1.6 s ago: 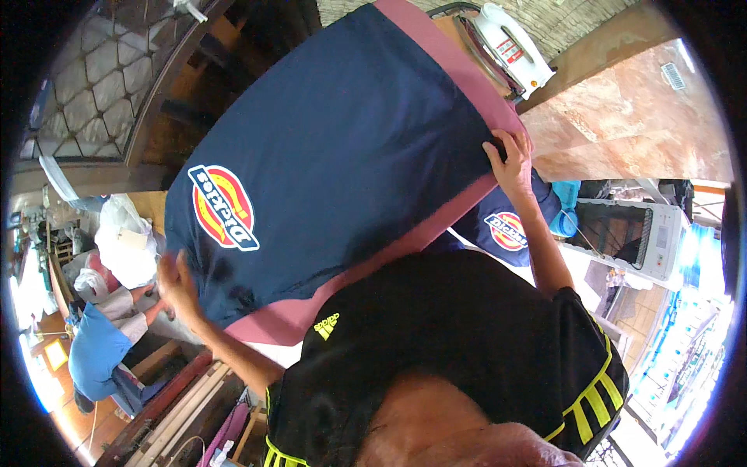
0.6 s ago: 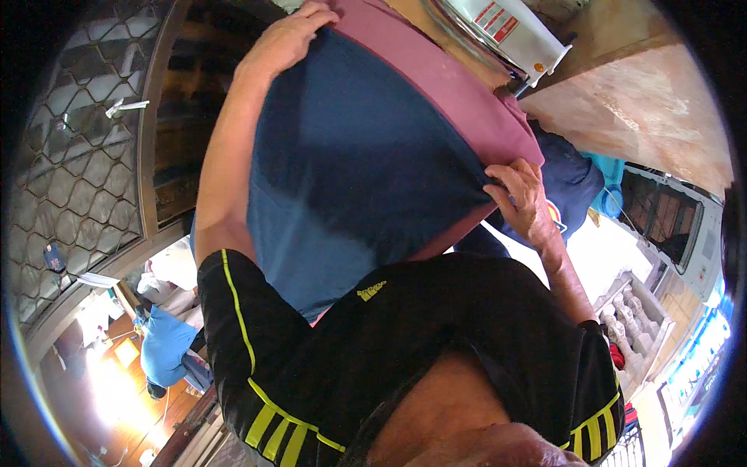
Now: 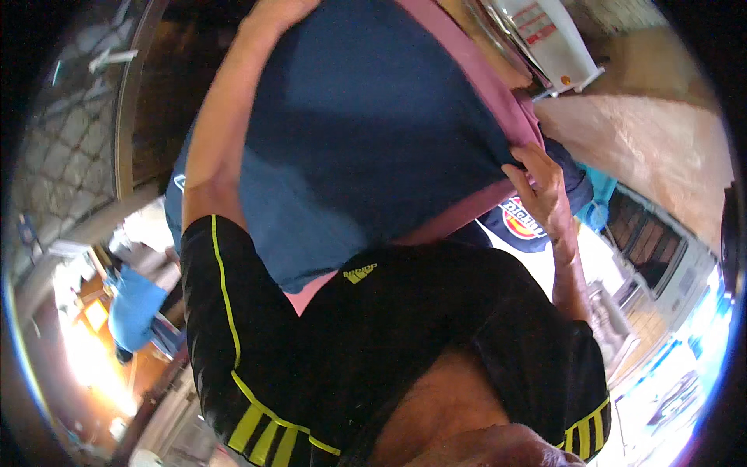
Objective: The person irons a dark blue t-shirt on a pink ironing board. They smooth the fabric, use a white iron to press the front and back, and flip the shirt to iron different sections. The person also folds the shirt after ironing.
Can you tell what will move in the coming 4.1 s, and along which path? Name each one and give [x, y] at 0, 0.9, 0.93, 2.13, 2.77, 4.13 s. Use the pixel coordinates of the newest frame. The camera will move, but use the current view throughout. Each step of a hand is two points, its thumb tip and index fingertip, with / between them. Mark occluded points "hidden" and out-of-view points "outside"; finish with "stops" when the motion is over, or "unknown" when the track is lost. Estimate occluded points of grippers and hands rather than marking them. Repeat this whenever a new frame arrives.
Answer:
navy sleeveless shirt with logo: [333, 146] [309, 174] [311, 175] [281, 195] [278, 200] [275, 214]
left hand: outside [301, 266]/[301, 271] [299, 266]/[301, 268] [311, 280]/[304, 270] [221, 296]/[219, 300] [215, 290]/[221, 293]
right hand: [511, 168]/[514, 153] [534, 114]/[534, 100] [536, 108]/[536, 97] [557, 104]/[534, 98] [224, 207]/[216, 206] [170, 213]/[161, 211]

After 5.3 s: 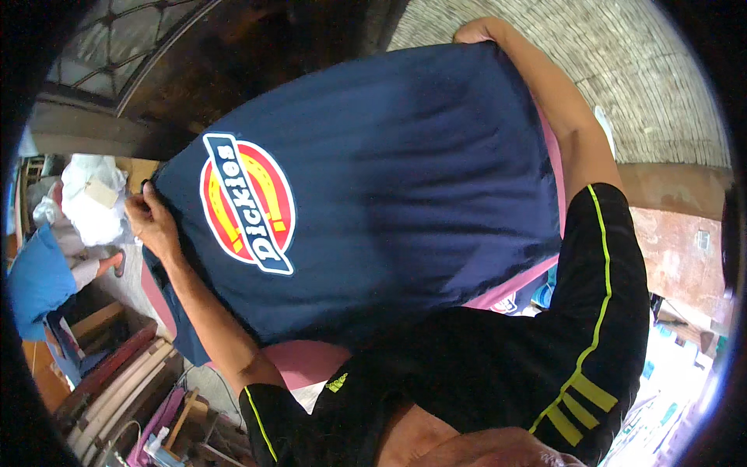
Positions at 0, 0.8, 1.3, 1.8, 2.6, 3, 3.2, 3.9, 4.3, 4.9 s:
navy sleeveless shirt with logo: [362, 193] [377, 195] [404, 204] [432, 214] [396, 246] [392, 253] [374, 244] [402, 241] [407, 250] [398, 247]
left hand: [147, 184]/[148, 200] [138, 189]/[132, 191] [295, 215]/[258, 184] [360, 279]/[329, 245] [342, 329]/[343, 324] [334, 340]/[331, 338] [339, 338]/[326, 341] [333, 327]/[325, 328] [311, 327]/[306, 329] [338, 323]/[328, 315]
right hand: [447, 60]/[448, 63] [480, 23]/[477, 11] [502, 69]/[520, 50] [510, 76]/[523, 59] [545, 219]/[550, 212] [383, 322]/[371, 316] [376, 308]/[366, 300] [550, 233]/[554, 228] [574, 186]/[568, 180] [546, 234]/[546, 221]

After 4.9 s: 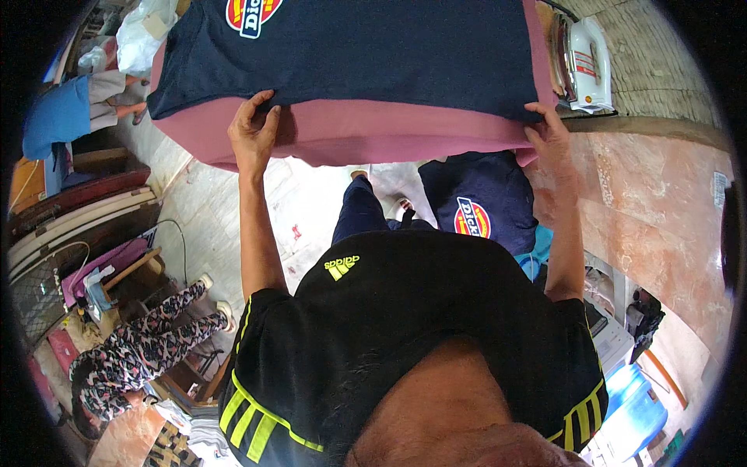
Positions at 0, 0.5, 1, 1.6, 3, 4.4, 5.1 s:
navy sleeveless shirt with logo: [350, 41] outside outside [376, 24] [341, 22] [345, 62] [366, 18]
left hand: [276, 108]/[271, 95] outside unknown

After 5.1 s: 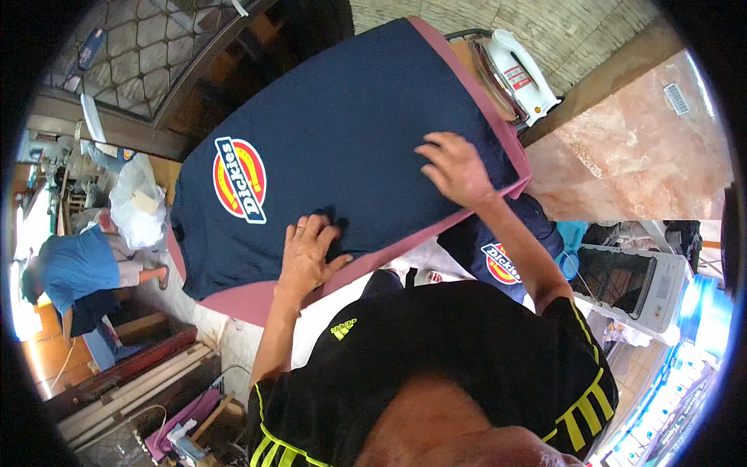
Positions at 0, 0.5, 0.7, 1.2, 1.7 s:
navy sleeveless shirt with logo: [333, 158] [318, 178] [325, 176] [307, 177] [236, 214]
left hand: [347, 258]/[336, 235] [337, 122]/[312, 97] [326, 125]/[296, 106] [201, 218]/[184, 215] [193, 286]/[198, 296]
right hand: [426, 171]/[422, 149] [363, 119]/[357, 90] [365, 54]/[369, 33] [358, 49]/[357, 33] [202, 278]/[196, 273]

